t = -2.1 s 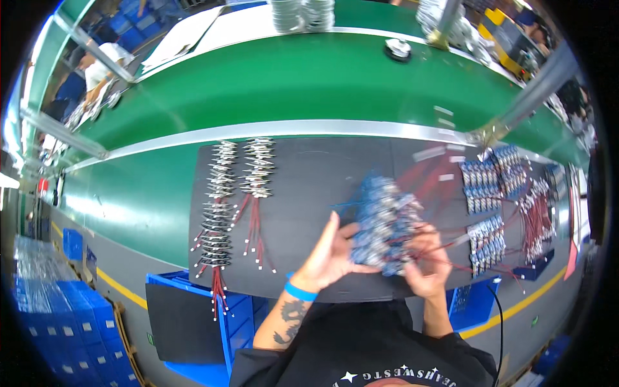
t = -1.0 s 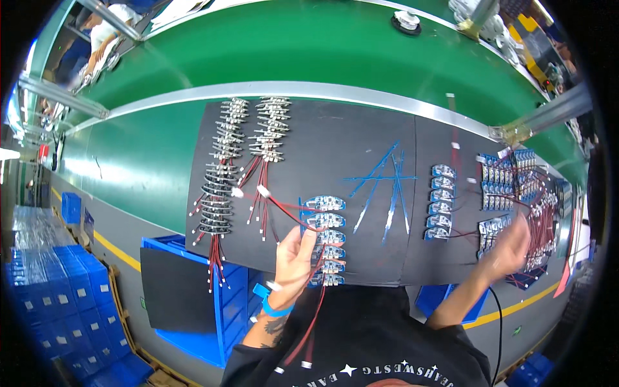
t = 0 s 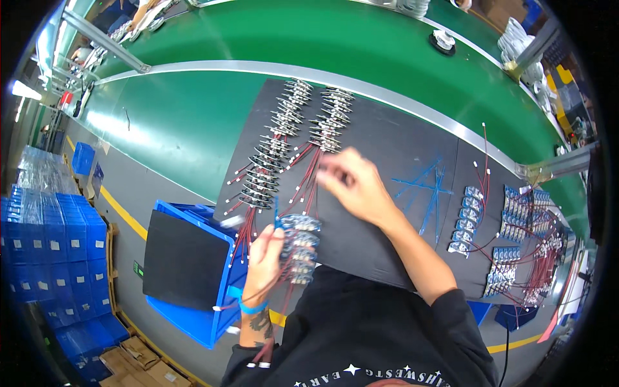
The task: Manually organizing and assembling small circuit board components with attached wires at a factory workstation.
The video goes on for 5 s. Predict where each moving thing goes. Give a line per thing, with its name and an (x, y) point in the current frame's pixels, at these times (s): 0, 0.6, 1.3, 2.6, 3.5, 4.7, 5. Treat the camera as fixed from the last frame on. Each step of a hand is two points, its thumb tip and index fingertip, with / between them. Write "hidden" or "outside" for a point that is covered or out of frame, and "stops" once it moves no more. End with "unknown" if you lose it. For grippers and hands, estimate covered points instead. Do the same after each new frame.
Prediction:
blue circuit board strip with red wires: (299, 249) (275, 255) (262, 240) (289, 263) (267, 260) (272, 256) (312, 242)
left hand: (282, 230)/(295, 230) (248, 225)/(266, 232) (236, 222)/(263, 231) (270, 245)/(290, 257) (240, 246)/(267, 253) (244, 247)/(269, 247) (297, 241)/(314, 237)
right hand: (324, 175)/(323, 166) (324, 167)/(327, 149) (326, 169)/(324, 159) (326, 226)/(314, 218) (326, 194)/(323, 188) (325, 173)/(325, 164) (324, 243)/(315, 236)

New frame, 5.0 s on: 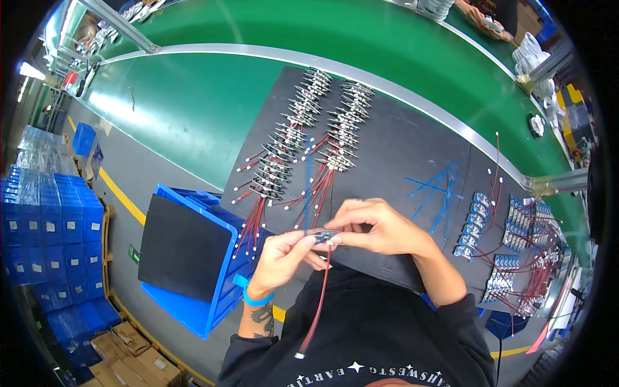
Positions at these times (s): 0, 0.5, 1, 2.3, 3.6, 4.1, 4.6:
blue circuit board strip with red wires: (324, 237) (326, 255) (334, 276) hidden hidden hidden hidden
blue circuit board strip with red wires: (473, 225) (473, 225) (473, 225) (473, 225) (412, 225) (413, 229) (409, 234)
left hand: (309, 236)/(324, 232) (301, 255)/(321, 267) (315, 279)/(306, 298) (437, 254)/(422, 259) (402, 209)/(416, 220) (401, 213)/(416, 225) (399, 217)/(412, 230)
right hand: (338, 239)/(329, 231) (335, 249)/(322, 246) (342, 273)/(330, 269) (484, 250)/(483, 246) (406, 265)/(408, 269) (402, 271)/(404, 276) (400, 272)/(399, 282)

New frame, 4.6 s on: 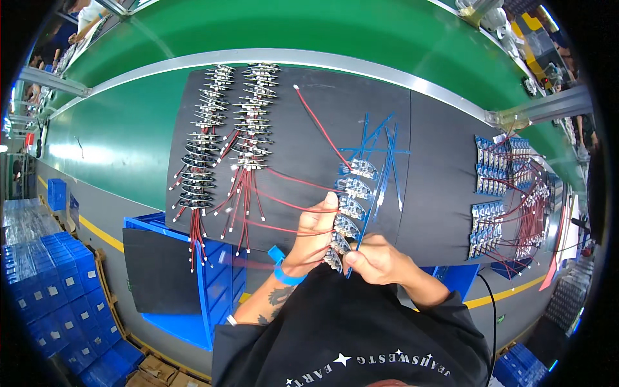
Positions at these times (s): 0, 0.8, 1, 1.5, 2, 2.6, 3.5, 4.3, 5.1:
blue circuit board strip with red wires: (350, 210) (339, 199) (323, 196) (327, 177) (333, 200) (324, 201) (322, 201) (321, 209) (312, 210)
left hand: (331, 195)/(353, 205) (316, 194)/(336, 215) (305, 189)/(322, 215) (321, 170)/(315, 177) (335, 207)/(328, 203) (315, 221)/(332, 205) (316, 210)/(334, 249) (330, 226)/(310, 218) (312, 238)/(304, 234)
right hand: (345, 256)/(351, 265) (365, 195)/(360, 234) (359, 191)/(352, 234) (403, 133)/(382, 158) (428, 184)/(404, 212) (429, 211)/(401, 240) (352, 250)/(355, 266) (344, 234)/(339, 222) (332, 207)/(324, 191)

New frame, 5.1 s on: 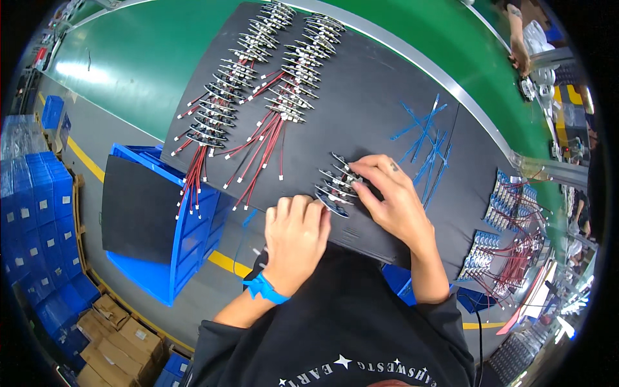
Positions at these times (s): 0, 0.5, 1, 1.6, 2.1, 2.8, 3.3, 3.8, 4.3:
blue circuit board strip with red wires: (338, 185) (331, 189) (331, 188) (314, 199) (289, 192) (271, 137) stops
blue circuit board strip with red wires: (474, 253) (474, 253) (474, 253) (474, 253) (474, 253) (474, 253) (474, 253) (404, 239) (376, 210)
blue circuit board strip with red wires: (488, 255) (488, 255) (488, 255) (488, 255) (488, 255) (488, 255) (466, 271) (444, 262) (436, 209)
left hand: (325, 215)/(320, 207) (311, 216)/(307, 212) (314, 217)/(312, 211) (300, 227)/(296, 221) (281, 222)/(279, 219) (255, 198)/(260, 212) (385, 243)/(381, 249) (422, 224)/(424, 219) (376, 175)/(390, 188)
right hand: (360, 187)/(357, 168) (347, 204)/(354, 203) (339, 218)/(346, 212) (342, 195)/(336, 182) (317, 184)/(310, 171) (411, 270)/(416, 280) (454, 282)/(448, 280) (424, 278)/(429, 262) (453, 200)/(441, 194)

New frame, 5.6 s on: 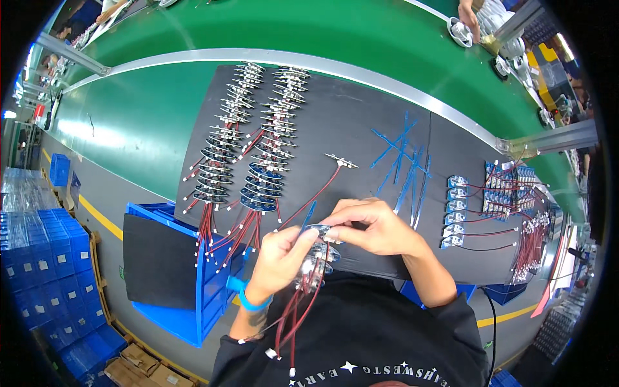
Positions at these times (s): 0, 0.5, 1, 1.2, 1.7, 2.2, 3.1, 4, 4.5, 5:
blue circuit board strip with red wires: (318, 254) (253, 250) (312, 267) (247, 250) (199, 245) (261, 260) (247, 242) (306, 253) (320, 254) (334, 176)
left hand: (309, 230)/(315, 242) (225, 217)/(242, 228) (298, 243)/(310, 247) (227, 224)/(247, 240) (181, 244)/(192, 244) (241, 240)/(262, 244) (227, 235)/(246, 237) (284, 255)/(297, 240) (293, 259)/(294, 284) (347, 254)/(329, 255)
right hand: (331, 237)/(323, 225) (344, 172)/(345, 159) (340, 229)/(332, 221) (343, 188)/(341, 179) (344, 185)/(346, 172) (340, 208)/(335, 196) (340, 195)/(338, 183) (327, 235)/(321, 213) (331, 251)/(320, 244) (346, 218)/(345, 205)

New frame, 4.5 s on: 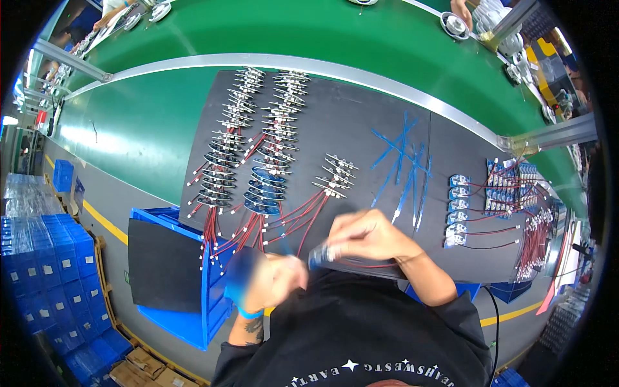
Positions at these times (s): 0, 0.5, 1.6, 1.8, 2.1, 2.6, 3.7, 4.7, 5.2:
blue circuit board strip with red wires: (323, 254) (335, 178) (338, 169) (333, 162) (335, 144) (338, 140) (338, 142) (347, 96) (344, 96)
blue circuit board strip with red wires: (458, 210) (458, 210) (458, 210) (458, 210) (458, 210) (458, 210) (458, 210) (458, 210) (417, 187)
left hand: (296, 260)/(298, 285) (350, 255)/(332, 256) (328, 195)/(323, 196) (325, 187)/(318, 190) (328, 168)/(321, 169) (332, 165)/(325, 169) (334, 167)/(325, 169) (358, 117)/(344, 119) (413, 198)/(418, 195)
right hand: (333, 252)/(323, 245) (348, 220)/(346, 206) (351, 240)/(351, 233) (332, 252)/(330, 245) (326, 254)/(323, 242) (356, 158)/(356, 151) (353, 126)/(349, 120) (461, 236)/(485, 225) (414, 242)/(423, 230)

